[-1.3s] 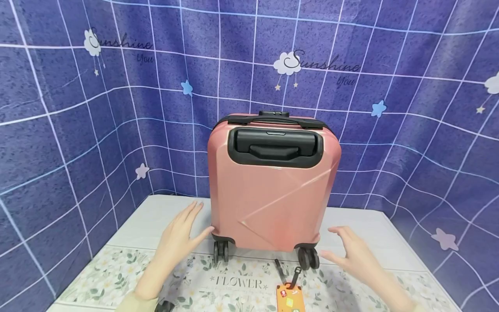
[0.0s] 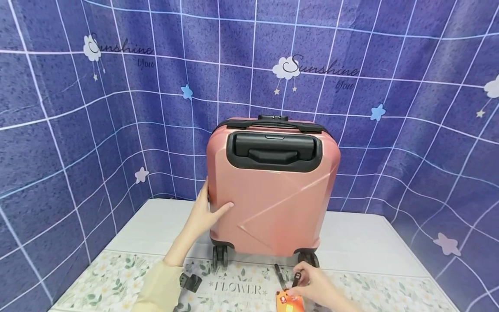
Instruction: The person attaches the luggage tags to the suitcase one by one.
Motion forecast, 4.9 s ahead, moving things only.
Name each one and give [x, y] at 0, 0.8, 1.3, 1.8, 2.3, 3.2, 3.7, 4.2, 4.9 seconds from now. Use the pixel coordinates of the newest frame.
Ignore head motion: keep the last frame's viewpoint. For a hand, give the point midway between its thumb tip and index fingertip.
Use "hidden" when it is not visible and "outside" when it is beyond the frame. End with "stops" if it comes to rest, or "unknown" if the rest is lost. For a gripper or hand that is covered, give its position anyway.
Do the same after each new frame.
orange Travel World luggage tag: [290, 305] [289, 305] [289, 305] [290, 305] [291, 302] [295, 301] [300, 299] [306, 292] [308, 275]
right hand: [286, 282] [281, 291] [282, 295] [282, 294] [285, 287] [295, 285] [294, 280] [300, 267] [304, 249]

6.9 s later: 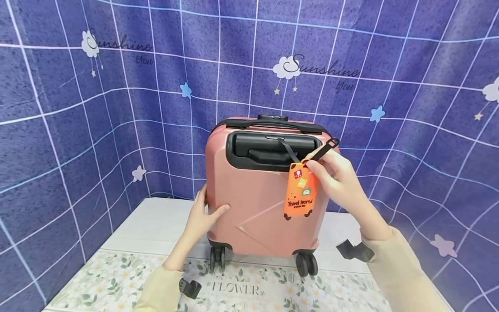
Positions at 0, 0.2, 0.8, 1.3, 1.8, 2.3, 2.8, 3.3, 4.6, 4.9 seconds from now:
orange Travel World luggage tag: [300, 190] [298, 181] [294, 169] [292, 159] [291, 158] [290, 151] [289, 148] stops
left hand: [212, 193] [212, 193] [212, 194] [212, 195] [212, 196] [212, 196] [212, 196] [211, 196] [200, 187] [198, 178]
right hand: [302, 163] [298, 154] [290, 141] [285, 131] [285, 133] [280, 125] stops

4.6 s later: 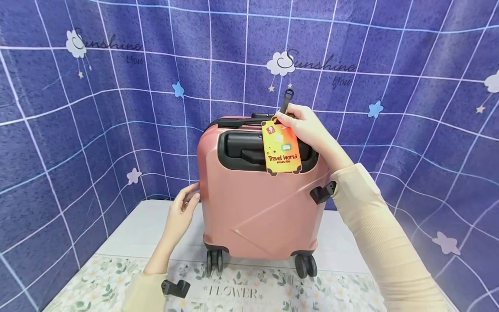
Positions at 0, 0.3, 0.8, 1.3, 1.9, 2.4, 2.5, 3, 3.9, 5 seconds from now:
left hand: [193, 189] [190, 180] [188, 164] [185, 147] [191, 129] [207, 115] [211, 113] [232, 104] [257, 95] [258, 111]

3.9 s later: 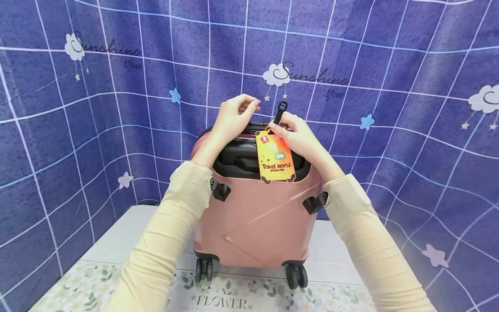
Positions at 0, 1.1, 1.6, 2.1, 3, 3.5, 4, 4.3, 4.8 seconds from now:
left hand: [253, 104] [253, 119] [254, 119] [254, 119] [259, 113] [257, 115] [257, 115] [257, 114] [259, 120]
right hand: [269, 130] [266, 128] [267, 127] [268, 126] [269, 129] [265, 125] [267, 124] [266, 122] [270, 119]

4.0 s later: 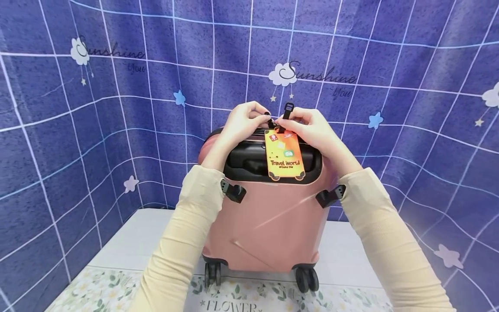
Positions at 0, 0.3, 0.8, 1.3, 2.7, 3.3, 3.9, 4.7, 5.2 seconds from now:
right hand: [275, 125] [274, 123] [278, 120] [277, 120] [280, 115] [274, 108] [277, 106] [274, 111] [274, 111]

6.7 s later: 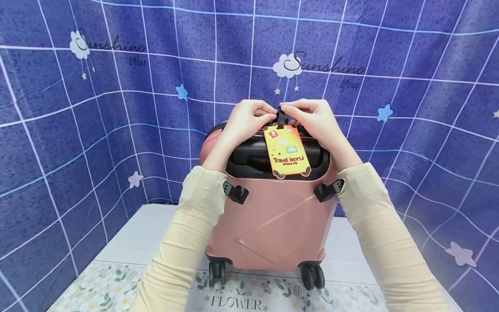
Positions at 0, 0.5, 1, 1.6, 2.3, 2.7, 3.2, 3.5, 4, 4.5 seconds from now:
orange Travel World luggage tag: [287, 152] [286, 152] [286, 152] [285, 153] [285, 154] [284, 154] [279, 155] [273, 155] stops

